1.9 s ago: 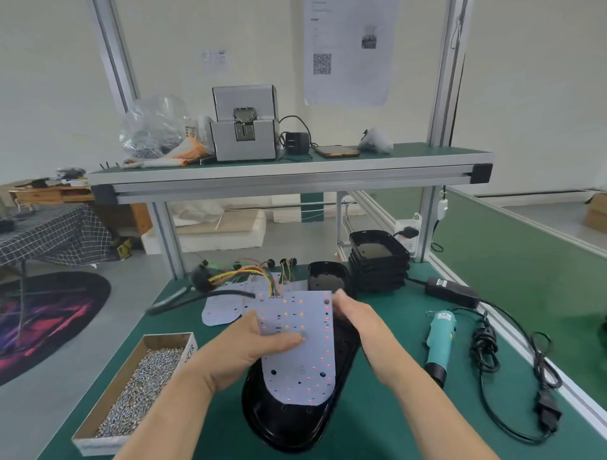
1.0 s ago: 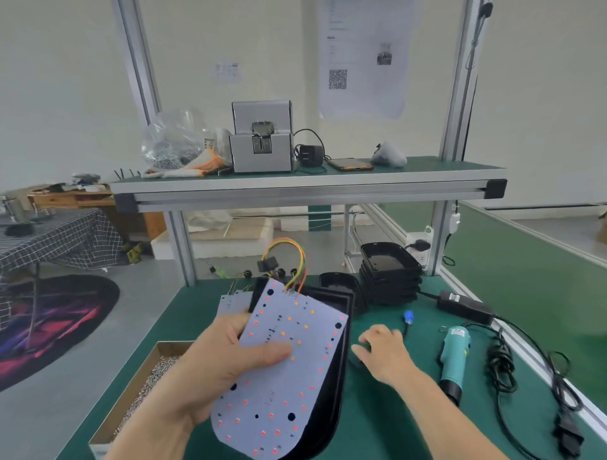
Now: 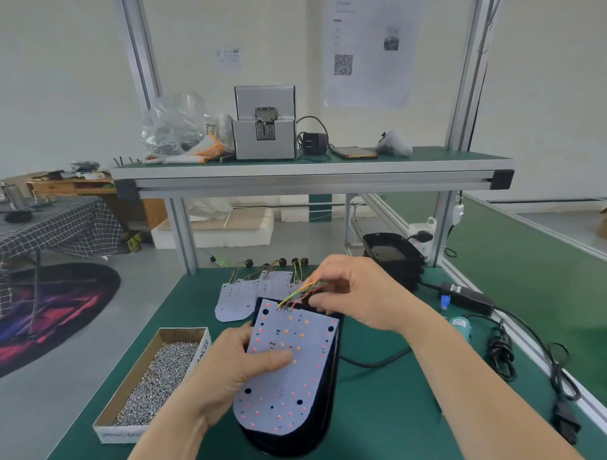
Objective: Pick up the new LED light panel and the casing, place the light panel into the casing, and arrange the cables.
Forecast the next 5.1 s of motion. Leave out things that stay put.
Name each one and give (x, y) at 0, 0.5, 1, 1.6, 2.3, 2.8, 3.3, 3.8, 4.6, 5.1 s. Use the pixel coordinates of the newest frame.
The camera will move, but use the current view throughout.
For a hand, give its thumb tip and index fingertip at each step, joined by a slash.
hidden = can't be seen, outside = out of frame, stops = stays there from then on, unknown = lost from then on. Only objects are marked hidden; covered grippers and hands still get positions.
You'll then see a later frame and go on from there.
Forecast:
white LED light panel with cable: (285, 365) (304, 366) (299, 380) (297, 366) (303, 356) (318, 359) (299, 361) (302, 359) (289, 343) (290, 342)
black plastic casing: (292, 377) (302, 358) (304, 349) (303, 354) (306, 343) (310, 339) (306, 351) (308, 357) (293, 343) (293, 340)
left hand: (295, 362)/(297, 343) (300, 362)/(310, 328) (304, 356)/(310, 338) (295, 344)/(309, 335) (304, 341)/(320, 332) (316, 353)/(304, 351) (296, 348)/(307, 334) (305, 339)/(306, 320) (260, 288)/(263, 317) (270, 292)/(263, 278)
right hand: (311, 298)/(305, 291) (314, 303)/(321, 301) (319, 301)/(316, 301) (308, 317)/(310, 307) (326, 308)/(320, 305) (321, 318)/(331, 301) (331, 330)/(304, 311) (310, 276)/(328, 304) (292, 296)/(308, 274) (298, 286)/(309, 260)

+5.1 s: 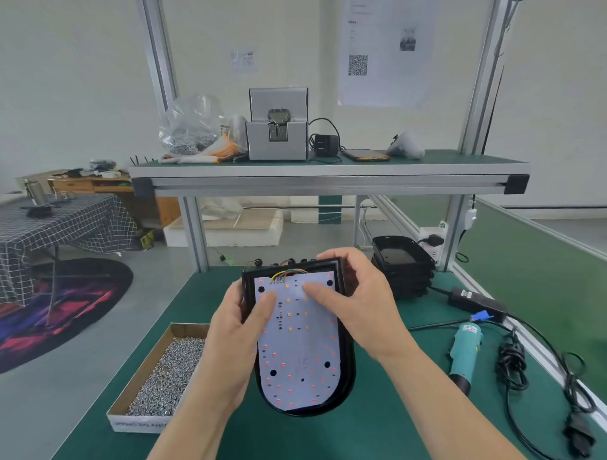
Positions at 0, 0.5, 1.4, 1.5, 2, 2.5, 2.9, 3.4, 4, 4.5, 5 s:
white LED light panel with cable: (298, 340) (300, 349) (302, 349) (305, 350) (307, 357) (292, 356) (288, 340) hidden hidden hidden hidden
black plastic casing: (301, 338) (302, 344) (305, 350) (307, 351) (308, 359) (294, 357) (288, 344) (279, 365) (277, 373) (264, 362) (287, 366)
left hand: (280, 290)/(273, 276) (266, 286)/(279, 293) (254, 273)/(279, 283) (271, 278)/(280, 294) (279, 285)/(286, 289) (283, 301)/(276, 286) (282, 308)/(270, 294) (267, 357)/(261, 334) (260, 363)/(250, 346) (217, 303)/(221, 276) (293, 281)/(288, 293)
right hand: (307, 285)/(318, 260) (302, 293)/(307, 275) (306, 282)/(321, 281) (308, 276)/(320, 276) (313, 325)/(311, 328) (324, 274)/(312, 284) (318, 294)/(307, 291) (318, 345)/(290, 321) (288, 317)/(285, 315) (276, 299)/(302, 307) (290, 269)/(300, 283)

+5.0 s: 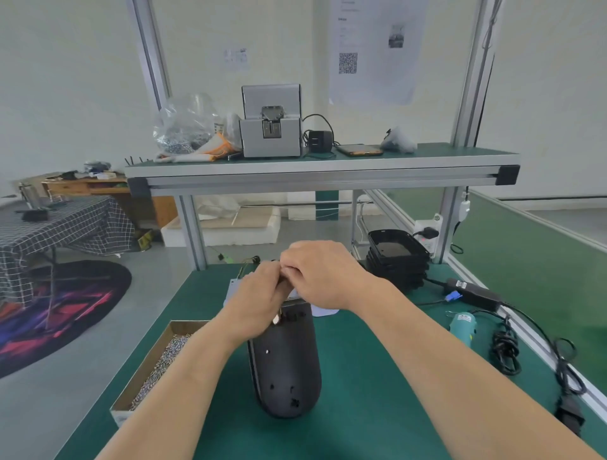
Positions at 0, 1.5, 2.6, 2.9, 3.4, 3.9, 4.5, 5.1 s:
white LED light panel with cable: hidden hidden hidden hidden hidden (297, 273) (312, 321) (328, 326)
black plastic casing: (285, 358) (287, 328) (304, 323) (304, 332) (301, 335) (297, 289) (314, 321) (330, 327)
left hand: (290, 275)/(284, 287) (279, 281)/(281, 264) (291, 286)/(298, 265) (291, 287)/(300, 270) (298, 292)/(310, 272) (301, 310)/(298, 295) (318, 297)/(298, 251) (320, 307)/(320, 281)
right hand: (286, 263)/(296, 277) (304, 273)/(310, 284) (308, 281)/(310, 272) (307, 281)/(305, 275) (306, 287)/(303, 268) (303, 262)/(300, 286) (341, 295)/(329, 282) (339, 300)/(334, 281)

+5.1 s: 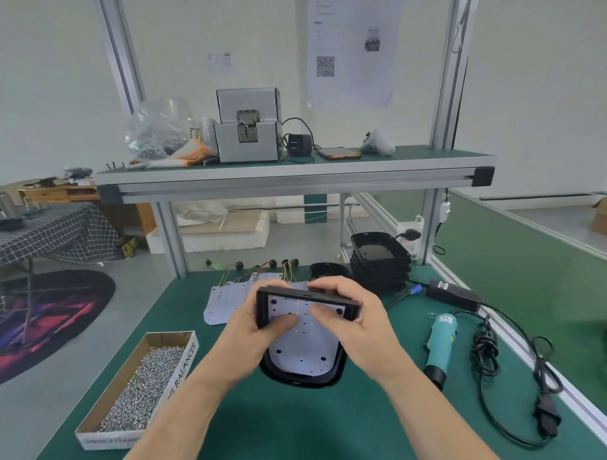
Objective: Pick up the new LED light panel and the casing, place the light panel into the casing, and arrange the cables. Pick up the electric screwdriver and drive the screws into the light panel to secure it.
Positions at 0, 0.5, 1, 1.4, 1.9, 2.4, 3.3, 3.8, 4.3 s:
white LED light panel with cable: (303, 335) (298, 336) (302, 375) (316, 377) stops
black plastic casing: (305, 336) (298, 337) (304, 374) (317, 376) stops
teal electric screwdriver: (439, 350) (439, 350) (439, 350) (439, 350) (439, 350) (439, 350) (439, 350) (437, 352) (430, 316)
small silver screw: hidden hidden hidden hidden hidden hidden (307, 328) (326, 346) (330, 348)
left hand: (295, 315)/(294, 288) (289, 311)/(283, 292) (292, 341)/(281, 334) (156, 374)/(165, 375) (152, 372)/(148, 385) (138, 379)/(146, 387) (308, 330)/(308, 328) (326, 349)/(328, 347) (330, 353)/(331, 353)
right hand: (314, 307)/(309, 288) (317, 314)/(328, 287) (327, 374)/(330, 345) (338, 377)/(340, 346) (336, 376)/(339, 350) (337, 376)/(338, 350) (328, 365)/(337, 364) (424, 348)/(464, 329) (416, 286)/(416, 289)

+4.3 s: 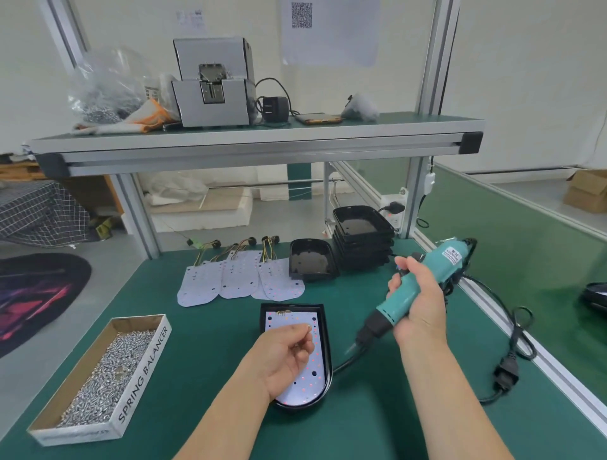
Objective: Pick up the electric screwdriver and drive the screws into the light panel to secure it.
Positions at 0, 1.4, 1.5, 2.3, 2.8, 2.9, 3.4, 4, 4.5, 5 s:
teal electric screwdriver: (414, 291) (386, 271) (387, 271) (393, 273) (375, 257) (366, 255) (354, 257) (339, 257) stops
small silver screw: (310, 326) (313, 325) (313, 324) (315, 320) (322, 322) (321, 322) (317, 325) stops
left hand: (310, 332)/(310, 332) (312, 331)/(313, 331) (312, 330)/(313, 330) (303, 320)/(308, 319) (289, 339)/(267, 356) (290, 340)/(273, 356) stops
right hand: (399, 260)/(399, 264) (373, 245)/(381, 258) (374, 246)/(381, 259) (383, 248)/(389, 256) (357, 238)/(363, 250) (347, 239)/(353, 253) (335, 242)/(343, 258) (322, 244)/(333, 260) stops

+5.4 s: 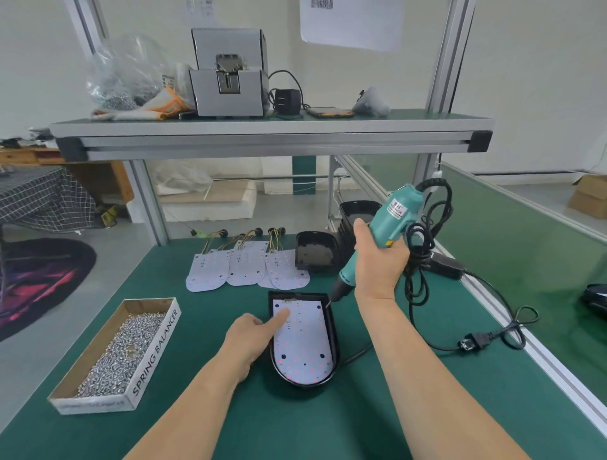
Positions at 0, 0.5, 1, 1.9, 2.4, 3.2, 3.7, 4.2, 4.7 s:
teal electric screwdriver: (380, 239) (386, 259) (397, 262) (400, 268) (402, 288) (375, 282) (353, 286) (342, 283) (337, 284)
small silver screw: hidden hidden (292, 320) (309, 319) (309, 320) (312, 354) (306, 363) stops
left hand: (288, 306)/(259, 327) (254, 317)/(259, 318) (287, 328)/(296, 322) (302, 326)/(305, 318) (303, 321)/(306, 306) (294, 336)/(274, 348) stops
right hand: (358, 221)/(365, 234) (367, 232)/(376, 247) (380, 231)/(390, 246) (382, 236)/(391, 252) (393, 258)/(399, 271) (352, 258)/(359, 275) (328, 271)/(337, 291) (319, 269)/(330, 290) (310, 271)/(330, 294)

